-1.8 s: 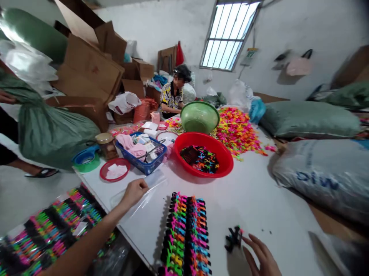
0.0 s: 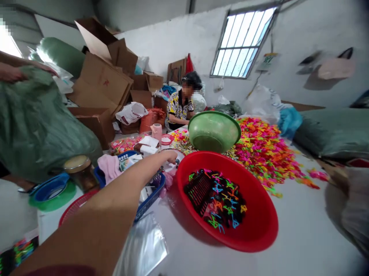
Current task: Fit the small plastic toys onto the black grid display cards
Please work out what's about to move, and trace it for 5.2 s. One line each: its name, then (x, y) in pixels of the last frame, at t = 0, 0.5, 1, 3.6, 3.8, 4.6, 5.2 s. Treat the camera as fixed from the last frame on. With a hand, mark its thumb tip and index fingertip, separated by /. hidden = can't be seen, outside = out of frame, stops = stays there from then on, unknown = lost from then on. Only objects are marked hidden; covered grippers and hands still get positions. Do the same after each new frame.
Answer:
white printed paper label: hidden (173, 144) outside hidden outside stops
left hand: (182, 160)/(179, 160) (171, 145)/(169, 146) outside unknown

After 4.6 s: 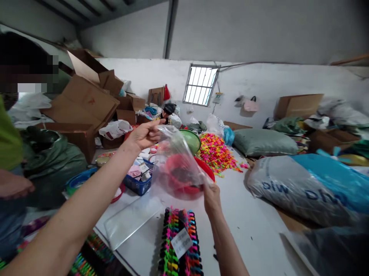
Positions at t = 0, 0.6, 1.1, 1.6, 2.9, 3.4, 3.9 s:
clear plastic packaging bag: (182, 161) (133, 196) (141, 197) (120, 222) (182, 194) (181, 211) (180, 240)
stack of black cards with colorful toys: (180, 244) (180, 244) (180, 244) (180, 244) (180, 244) (186, 254) (185, 253)
white printed paper label: (181, 242) (181, 242) (181, 242) (181, 242) (181, 242) (182, 264) outside
left hand: (161, 125)/(163, 125) (155, 176)/(153, 163) (136, 172)/(138, 173) (76, 255)/(85, 257) (167, 201)/(166, 207) (166, 231)/(166, 230) (167, 221)/(170, 228)
right hand: (202, 175)/(200, 184) (142, 188)/(152, 189) (156, 181)/(155, 178) (141, 209)/(142, 209) (197, 209)/(195, 215) (193, 234)/(192, 223) (196, 232)/(192, 239)

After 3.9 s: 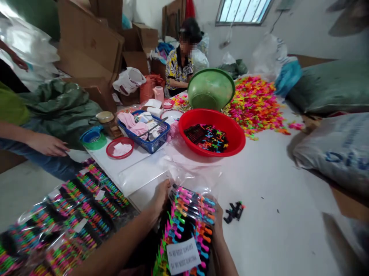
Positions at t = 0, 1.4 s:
clear plastic packaging bag: (188, 201) (225, 207)
left hand: (175, 182)/(178, 187) (201, 122)/(202, 130)
right hand: (207, 199)/(202, 201) outside/(360, 189)

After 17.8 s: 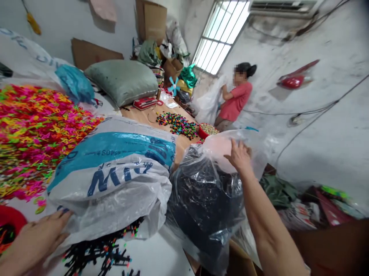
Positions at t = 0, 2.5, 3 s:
large white and blue printed sack: (112, 176) (229, 265) (229, 265)
large clear bag of black cards: (205, 203) outside outside
left hand: (83, 223)/(91, 212) outside unknown

